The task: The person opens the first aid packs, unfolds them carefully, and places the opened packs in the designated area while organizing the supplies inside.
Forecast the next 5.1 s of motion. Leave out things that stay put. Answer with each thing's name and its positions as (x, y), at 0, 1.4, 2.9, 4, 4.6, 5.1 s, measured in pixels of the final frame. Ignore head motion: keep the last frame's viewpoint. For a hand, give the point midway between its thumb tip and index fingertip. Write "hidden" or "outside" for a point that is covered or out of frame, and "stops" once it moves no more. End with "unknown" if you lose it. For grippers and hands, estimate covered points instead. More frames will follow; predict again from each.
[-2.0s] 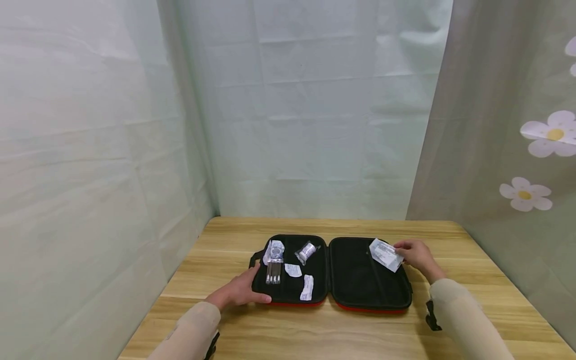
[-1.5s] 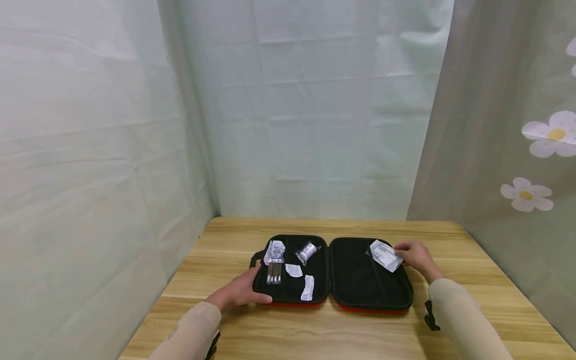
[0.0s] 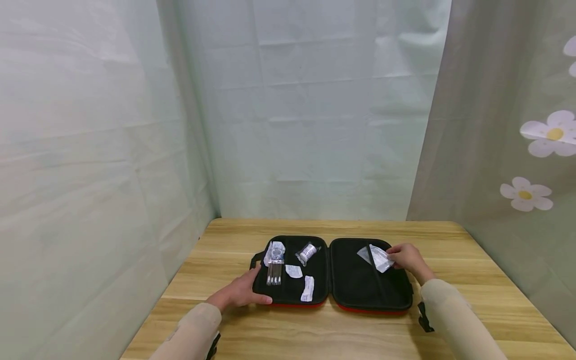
large white flat medical packet: (376, 257) (377, 254) (375, 255) (356, 256) stops
right hand: (380, 258) (389, 249) (385, 255) (368, 258) stops

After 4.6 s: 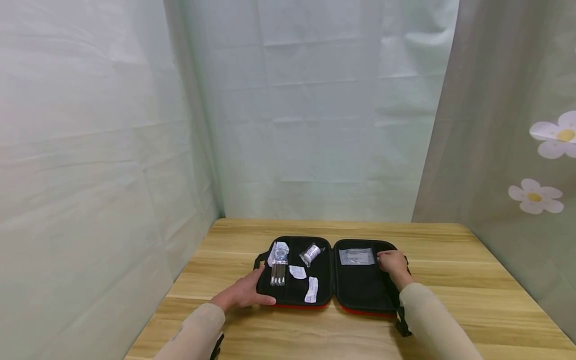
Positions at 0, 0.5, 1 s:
right hand: (370, 258) (372, 256) (363, 248)

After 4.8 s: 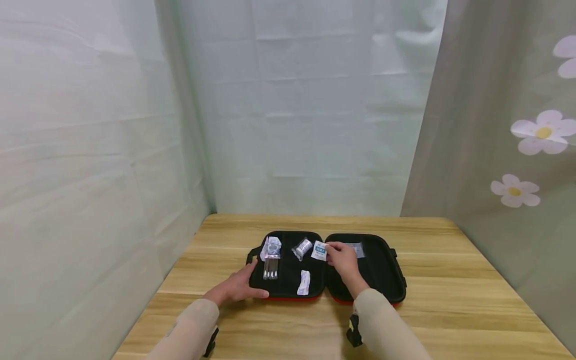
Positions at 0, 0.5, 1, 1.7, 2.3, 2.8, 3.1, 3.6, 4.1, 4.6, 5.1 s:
small square white and blue wipe sachet: (320, 251) (338, 248) (352, 247) (372, 249) (380, 256) (380, 259) (377, 259) (372, 260) (370, 263) (362, 265) (358, 263)
right hand: (316, 247) (335, 243) (351, 243) (372, 247) (379, 255) (380, 258) (378, 259) (373, 265) (372, 266) (366, 267) (361, 263)

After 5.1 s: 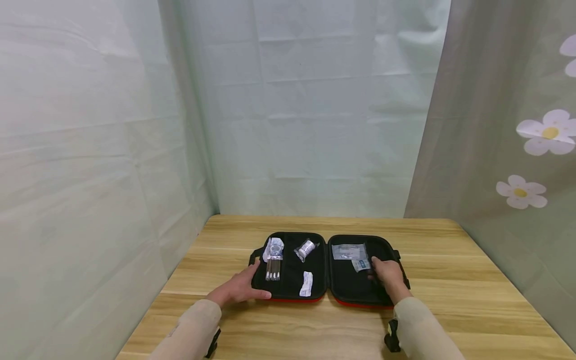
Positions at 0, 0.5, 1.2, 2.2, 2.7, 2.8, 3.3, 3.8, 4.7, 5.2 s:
right hand: (364, 265) (367, 271) (356, 256) (304, 270) (296, 273) (295, 273) (292, 269) (296, 265) (294, 272) (306, 261)

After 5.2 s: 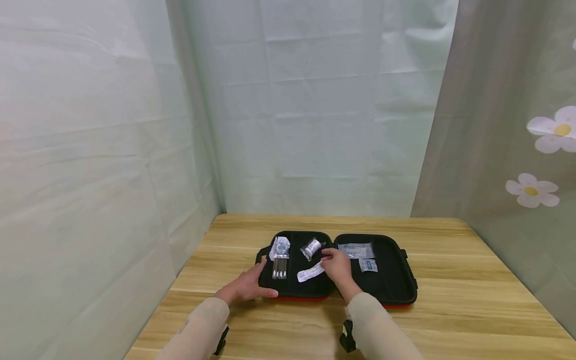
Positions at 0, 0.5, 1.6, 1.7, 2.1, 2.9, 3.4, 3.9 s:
white wrapped adhesive bandage strip: (311, 272) (324, 267) (359, 258) (365, 256) (388, 258) (400, 271) (398, 272) (390, 276)
right hand: (312, 259) (329, 262) (365, 256) (372, 256) (395, 259) (407, 270) (402, 272) (395, 273)

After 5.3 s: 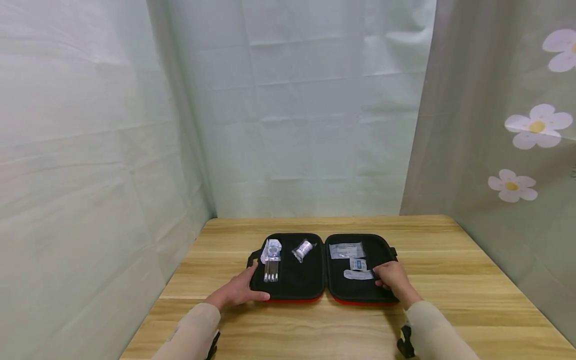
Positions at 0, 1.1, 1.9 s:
right hand: (367, 275) (369, 266) (351, 259)

